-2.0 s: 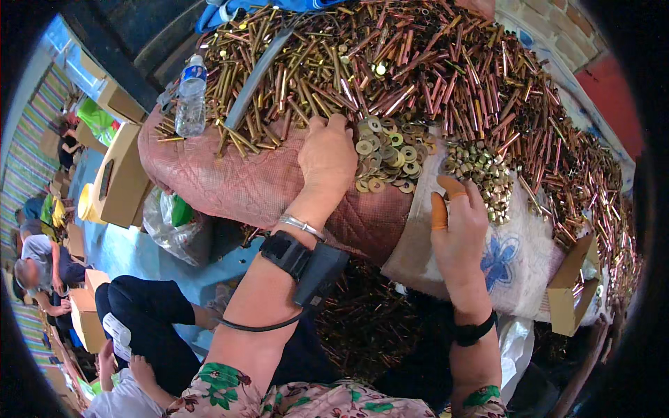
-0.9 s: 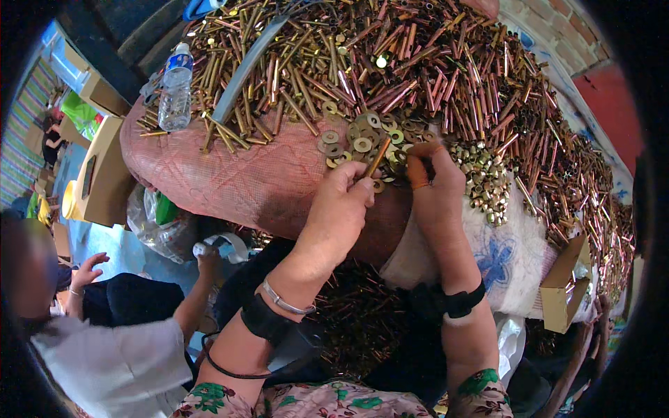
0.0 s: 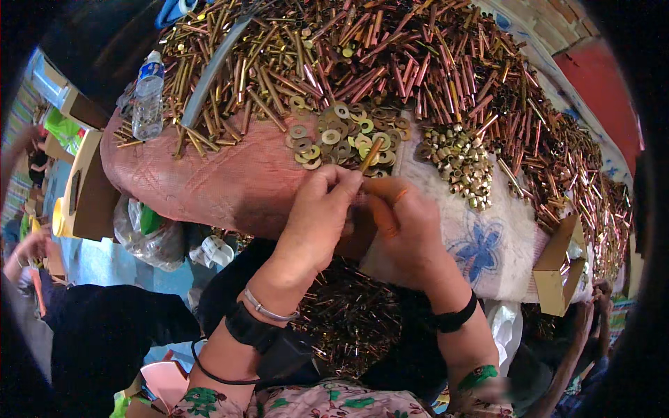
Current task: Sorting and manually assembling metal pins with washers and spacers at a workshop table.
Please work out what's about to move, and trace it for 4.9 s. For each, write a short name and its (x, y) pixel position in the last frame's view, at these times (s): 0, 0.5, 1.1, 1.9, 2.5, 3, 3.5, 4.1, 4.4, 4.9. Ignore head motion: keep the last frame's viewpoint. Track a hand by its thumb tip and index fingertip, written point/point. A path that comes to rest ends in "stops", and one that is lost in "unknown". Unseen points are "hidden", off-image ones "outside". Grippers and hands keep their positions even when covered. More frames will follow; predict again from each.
long brass bolt: (369, 159) (388, 168) (393, 178) (389, 175) (390, 177) (389, 177) (399, 181) (402, 182) (404, 182) (408, 184)
left hand: (356, 174)/(359, 181) (375, 187)/(372, 193) (381, 197)/(387, 198) (386, 201)/(389, 201) (392, 202)/(392, 201) (388, 202)/(389, 204) (398, 205)/(398, 206) (400, 203)/(400, 202) (404, 205)/(403, 205) (404, 208)/(405, 207)
right hand: (375, 200)/(375, 186) (441, 159)/(437, 146) (450, 158)/(448, 144) (458, 144)/(458, 135) (419, 106)/(435, 75) (485, 117)/(490, 103) (494, 134)/(515, 120) (499, 147)/(512, 132) (538, 123)/(556, 118) (535, 147)/(540, 128)

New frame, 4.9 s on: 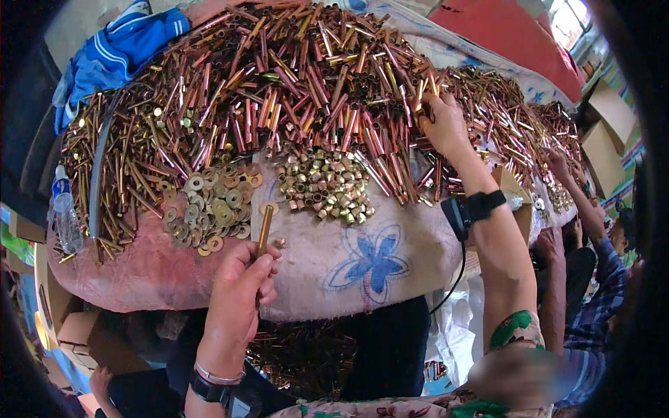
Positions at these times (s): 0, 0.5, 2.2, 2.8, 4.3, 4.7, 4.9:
long brass bolt: (264, 232) (258, 235) (275, 244) (291, 257) (278, 294) (272, 298) (271, 302)
copper-coloured sleeve tube: hidden hidden (438, 203) (521, 320) (277, 295) (272, 300) (271, 303)
small brass cone nut: (279, 243) (279, 243) (279, 243) (279, 243) (279, 243) (287, 264) (291, 275)
left hand: (267, 257)/(271, 254) (262, 258)/(266, 255) (274, 267)/(283, 267) (285, 280)/(297, 279) (270, 308)/(278, 304) (265, 311)/(274, 309) (266, 314)/(274, 313)
right hand: (425, 119)/(425, 97) (412, 162)/(412, 147) (435, 210)/(440, 194) (494, 377)/(484, 280) (314, 284)/(312, 264) (301, 241)/(293, 226) (301, 269)/(298, 253)

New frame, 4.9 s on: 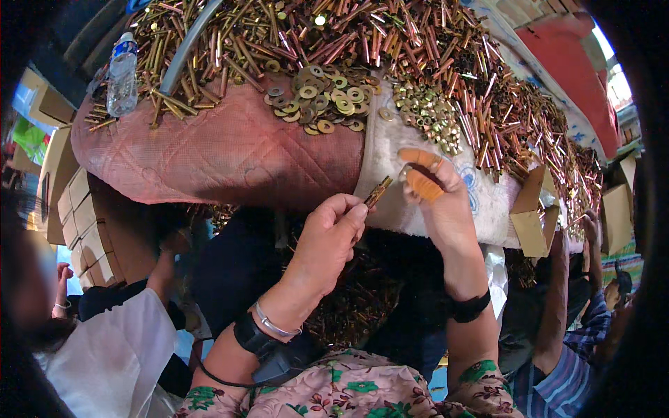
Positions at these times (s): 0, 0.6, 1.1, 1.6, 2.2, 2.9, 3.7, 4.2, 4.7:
long brass bolt: (373, 196) (386, 215) (387, 219) (385, 220) (387, 224) (387, 229) hidden hidden hidden
copper-coloured sleeve tube: (373, 198) (386, 215) (387, 219) (385, 220) (387, 224) (387, 229) hidden hidden hidden
small brass cone nut: (403, 172) (409, 204) (410, 209) (406, 211) (409, 215) (406, 222) hidden hidden hidden
flat metal washer: (385, 113) (385, 113) (385, 113) (385, 113) (385, 113) (385, 113) (385, 113) (388, 120) (390, 127)
left hand: (366, 207)/(369, 211) (375, 223)/(375, 221) (373, 226)/(373, 226) (371, 228)/(370, 226) (370, 232)/(368, 227) (373, 235)/(370, 232) (360, 241)/(354, 233) (254, 104)/(254, 90) (262, 88)/(268, 76)
right hand: (409, 172)/(407, 159) (413, 202)/(415, 196) (414, 202)/(411, 203) (411, 198)/(410, 201) (411, 204)/(409, 214) (410, 210)/(409, 219) (409, 155)/(411, 148) (386, 125)/(390, 112) (388, 137)/(395, 123)

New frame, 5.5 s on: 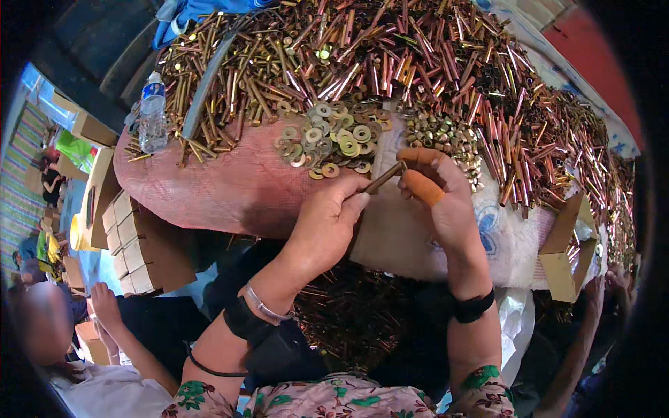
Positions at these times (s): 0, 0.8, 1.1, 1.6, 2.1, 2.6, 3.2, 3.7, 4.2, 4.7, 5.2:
long brass bolt: (383, 179) (402, 195) (406, 192) (390, 177) (415, 190) (419, 198) (410, 205) (390, 189) (396, 191) (403, 200) (405, 205)
flat metal washer: (403, 165) (391, 197) hidden hidden hidden hidden hidden hidden hidden hidden hidden
copper-coloured sleeve tube: hidden hidden hidden hidden (510, 179) (466, 167) (450, 174) (391, 187) (396, 191) (403, 200) (405, 205)
left hand: (364, 198)/(370, 187) (383, 205)/(386, 193) (389, 189)/(391, 189) (381, 191)/(387, 195) (400, 208)/(399, 218) (401, 216)/(409, 213) (396, 212)/(402, 211) (389, 205)/(393, 204) (387, 206)/(392, 210) (391, 213)/(394, 216) (393, 216)/(396, 220)
right hand: (407, 177)/(406, 158) (397, 204)/(400, 192) (388, 207)/(395, 195) (438, 185)/(443, 174) (502, 191)/(514, 182) (472, 179)/(468, 164) (447, 185)/(444, 173) (415, 211)/(420, 197) (445, 182)/(450, 171) (434, 193)/(433, 176) (432, 193)/(427, 181)

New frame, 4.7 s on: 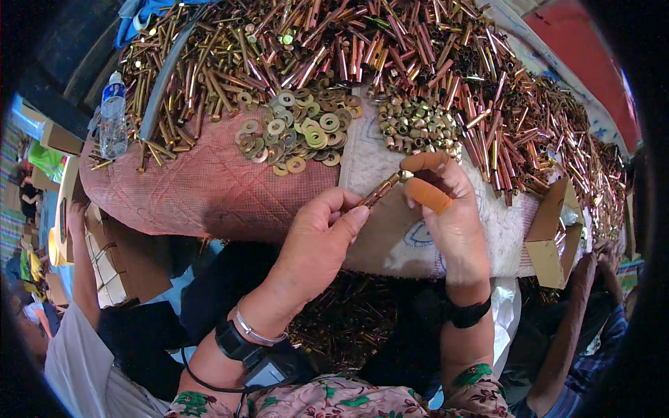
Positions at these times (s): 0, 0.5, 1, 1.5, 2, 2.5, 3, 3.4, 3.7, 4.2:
long brass bolt: (377, 193) (380, 199) (376, 203) (373, 209) (376, 207) (374, 209) (371, 210) (366, 212) (373, 226) hidden
copper-coloured sleeve tube: (377, 193) (380, 199) (376, 203) (373, 209) (376, 207) (374, 209) (371, 210) (366, 212) (373, 226) hidden
small brass cone nut: (406, 176) (404, 180) (399, 187) (399, 196) (403, 194) (403, 194) (397, 200) (391, 200) (401, 217) hidden
left hand: (364, 209)/(368, 211) (367, 212)/(371, 215) (363, 215)/(364, 219) (362, 222)/(359, 220) (361, 221)/(358, 219) (362, 220)/(358, 219) (359, 221)/(356, 220) (355, 223)/(352, 224) (360, 241)/(354, 237) (298, 182)/(297, 177)
right hand: (411, 184)/(410, 166) (409, 184)/(403, 171) (404, 185)/(405, 184) (402, 180)/(403, 186) (403, 181)/(404, 190) (405, 179)/(404, 189) (397, 188)/(399, 192) (395, 186)/(399, 194) (406, 175)/(400, 172) (397, 180)/(392, 172)

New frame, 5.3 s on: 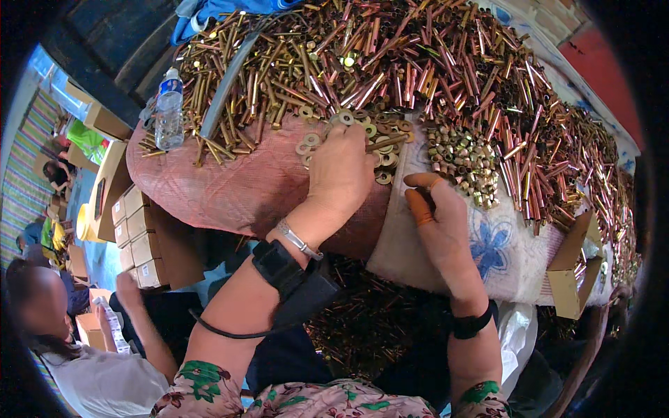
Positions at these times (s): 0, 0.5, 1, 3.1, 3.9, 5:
long brass bolt: (386, 143) (380, 139) (405, 195) (432, 207) (421, 221) (423, 210)
copper-coloured sleeve tube: hidden hidden hidden hidden (463, 186) (421, 212)
left hand: (368, 154)/(358, 142) (383, 162)/(379, 160) (399, 216)/(405, 215) (418, 229)/(425, 226) (413, 236)/(417, 222) (407, 225)/(408, 219)
right hand: (412, 195)/(415, 182) (416, 186)/(417, 176) (451, 180)/(450, 171) (504, 188)/(511, 176) (466, 198)/(460, 186) (472, 197)/(478, 185)

